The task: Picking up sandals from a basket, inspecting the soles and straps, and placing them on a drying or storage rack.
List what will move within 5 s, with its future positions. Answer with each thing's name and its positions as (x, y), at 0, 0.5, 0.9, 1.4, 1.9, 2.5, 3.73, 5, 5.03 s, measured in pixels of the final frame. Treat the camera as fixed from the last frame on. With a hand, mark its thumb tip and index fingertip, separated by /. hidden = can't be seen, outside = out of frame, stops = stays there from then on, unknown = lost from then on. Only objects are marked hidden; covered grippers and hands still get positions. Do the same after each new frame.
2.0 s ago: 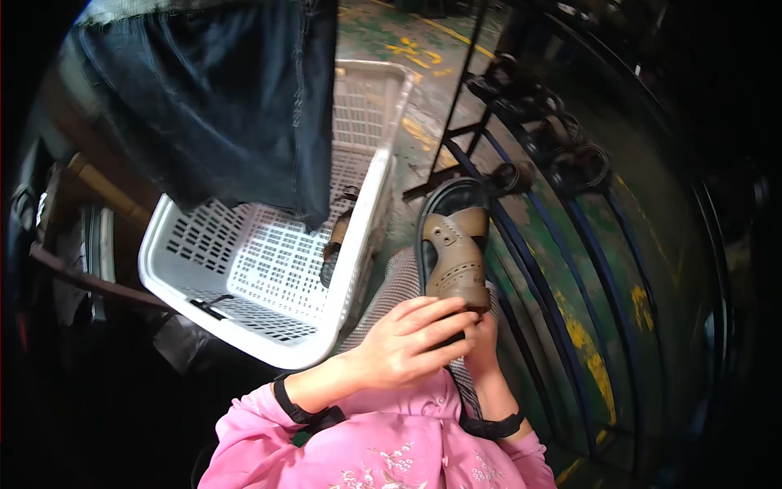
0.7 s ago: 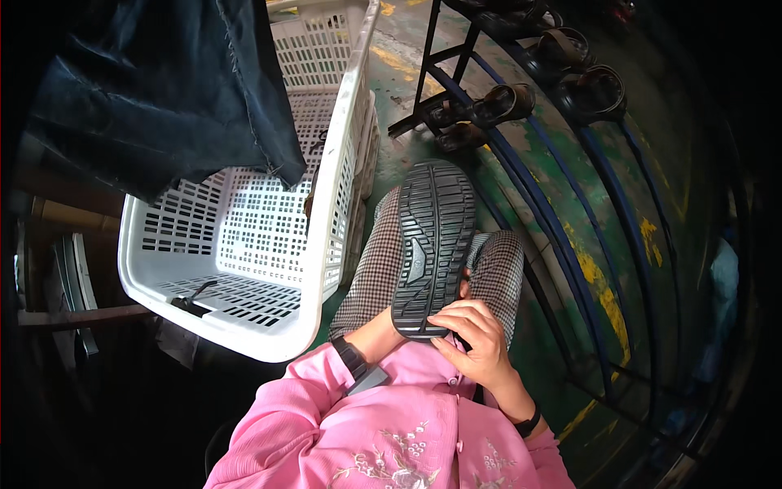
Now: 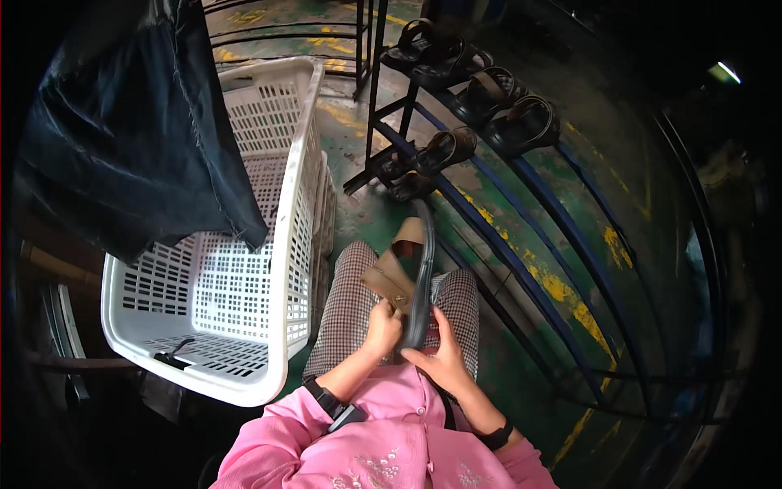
brown sandal with black sole: (408, 276) (464, 237) (456, 200) (455, 168) (419, 123) (414, 130) stops
brown sandal with black sole: hidden hidden hidden (235, 223) (235, 223) (237, 260) (413, 273) (547, 177) (552, 167)
left hand: (404, 305)/(406, 299) (325, 356)/(336, 338) (214, 260)/(220, 256) (185, 192)/(169, 181) (210, 227)/(198, 230) (230, 262)/(227, 254) (402, 357)/(389, 301) (235, 282)/(237, 272) (235, 280)/(237, 270)
right hand: (405, 349)/(433, 305) (466, 271)/(453, 266) (461, 228)/(449, 224) (460, 204)/(461, 197) (425, 135)/(419, 136) (400, 180)/(398, 177) (432, 305)/(416, 295) (533, 239)/(517, 225) (547, 230)/(536, 216)

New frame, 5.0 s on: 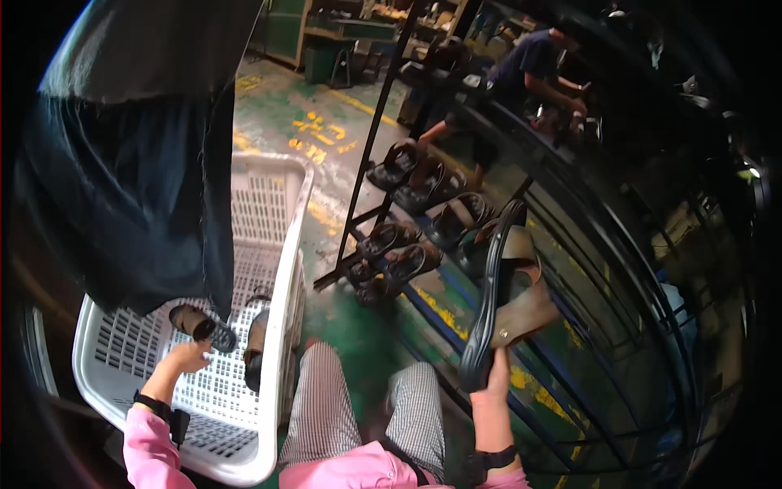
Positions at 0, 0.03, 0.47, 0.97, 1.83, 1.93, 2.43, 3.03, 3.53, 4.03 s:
brown sandal with black sole: (506, 296) (511, 287) (549, 143) (501, 96) hidden hidden hidden hidden hidden hidden
brown sandal with heel strap: (202, 326) (202, 326) (202, 326) (202, 326) (200, 328) (200, 330) (215, 354) (398, 363) (431, 377) (447, 391)
left hand: (212, 365)/(213, 354) (211, 362)/(212, 352) (213, 350)/(217, 344) (209, 342)/(209, 331) (209, 343)/(209, 341) (208, 338)/(207, 338) (213, 353)/(218, 327) (367, 452)/(390, 432) (366, 446)/(386, 433) (366, 452)/(381, 443)
right hand: (493, 346)/(479, 336) (505, 339)/(496, 327) (560, 165)/(559, 157) (507, 105)/(508, 108) (514, 158)/(518, 142) (481, 189)/(485, 172) (255, 382)/(260, 350) (402, 406)/(425, 370) (435, 430)/(438, 397) (448, 412)/(414, 401)

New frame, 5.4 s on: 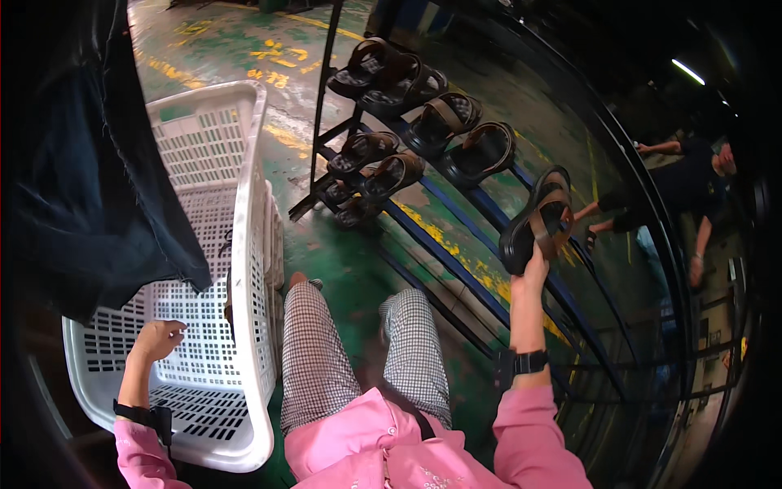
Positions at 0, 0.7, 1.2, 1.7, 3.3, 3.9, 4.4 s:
brown sandal with heel strap: (538, 220) (573, 224) (563, 225) hidden (554, 236) stops
brown sandal with black sole: (249, 301) (249, 301) (233, 312) (197, 286) (444, 279) (539, 190) (538, 194)
left hand: (179, 339)/(182, 331) (217, 306)/(220, 290) (218, 321)/(221, 327) (182, 337)/(189, 325) (187, 314)/(189, 302) (179, 283)/(168, 272) (182, 293)/(174, 289)
right hand: (538, 235)/(540, 230) (572, 243)/(572, 243) (568, 252)/(569, 249) (333, 359)/(328, 306) (443, 302)/(424, 287) (533, 204)/(530, 208) (521, 226)/(524, 224)

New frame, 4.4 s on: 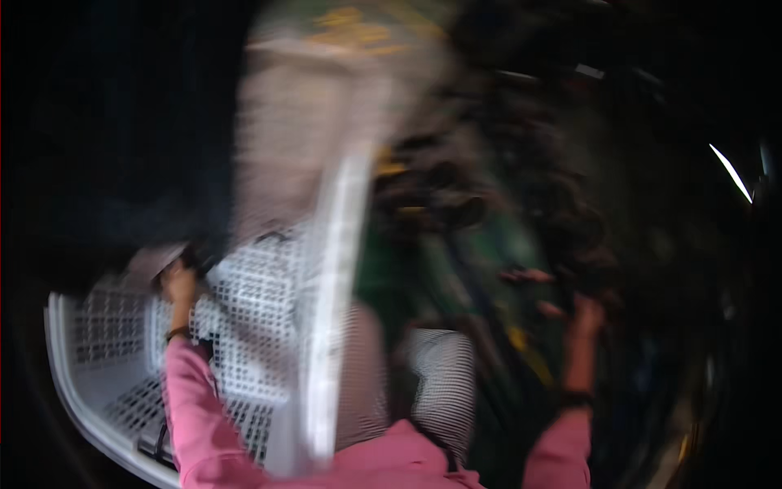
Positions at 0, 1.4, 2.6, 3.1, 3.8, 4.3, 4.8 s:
brown sandal with black sole: (169, 265) (422, 456) (462, 421) (479, 390) (479, 386) (484, 405) (485, 403)
left hand: (199, 273)/(191, 265) (370, 485)/(388, 481) (470, 463)/(481, 452) (409, 466)/(426, 455) (405, 464)/(412, 454) (408, 470)/(414, 460) (404, 472)/(415, 460)
right hand: (572, 300)/(574, 298) (565, 311)/(588, 307) (444, 425)/(440, 406) (470, 414)/(479, 393) (466, 415)/(491, 389) (488, 413)/(460, 411) (486, 412)/(458, 411)

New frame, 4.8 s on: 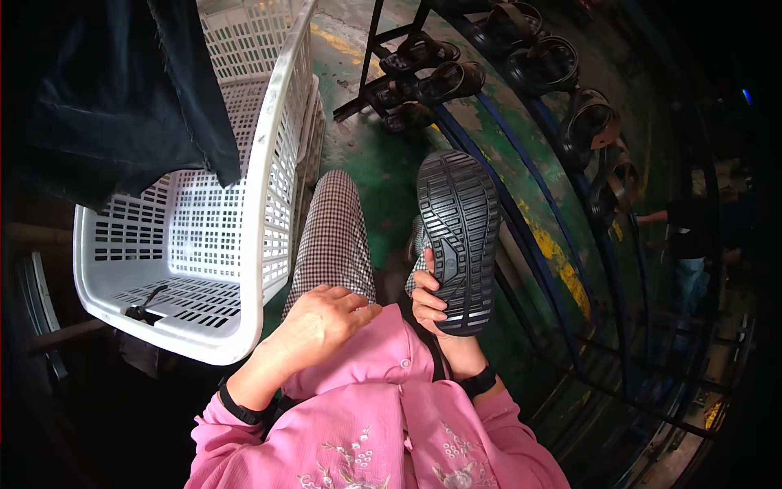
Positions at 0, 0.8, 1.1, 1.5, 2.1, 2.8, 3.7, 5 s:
brown sandal with black sole: (459, 242) (439, 194) (435, 169) (426, 164) (426, 143) stops
brown sandal with heel strap: hidden hidden hidden (199, 166) (218, 145) (205, 141) (476, 225) (453, 229)
left hand: (357, 324)/(371, 309) (212, 172)/(217, 166) (219, 120)/(208, 98) (144, 205)/(141, 210) (219, 139)/(221, 126) (137, 104)/(163, 94) (354, 279)/(369, 271) (372, 287)/(384, 283)
right hand: (469, 264)/(427, 252) (439, 196)/(438, 207) (438, 168)/(443, 180) (438, 162)/(437, 163) (429, 167)/(431, 165) (350, 153)/(342, 127) (477, 266)/(427, 252) (453, 258)/(415, 249)

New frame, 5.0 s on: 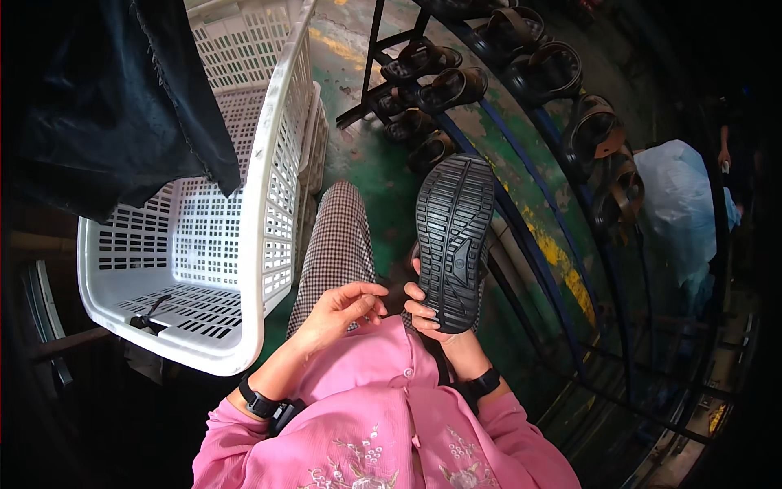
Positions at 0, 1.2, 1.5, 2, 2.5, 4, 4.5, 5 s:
brown sandal with heel strap: (453, 242) (460, 198) (458, 189) (450, 175) stops
left hand: (372, 300)/(385, 296) (333, 263)/(341, 256) (328, 264)/(337, 259) (333, 265)/(340, 257) (333, 265)/(341, 258) (354, 259)/(360, 251) (351, 256)/(358, 251) (357, 261)/(365, 258)
right hand: (454, 270)/(416, 261) (462, 214)/(454, 217) (461, 205)/(455, 211) (459, 188)/(458, 202) (428, 188)/(427, 199) unknown

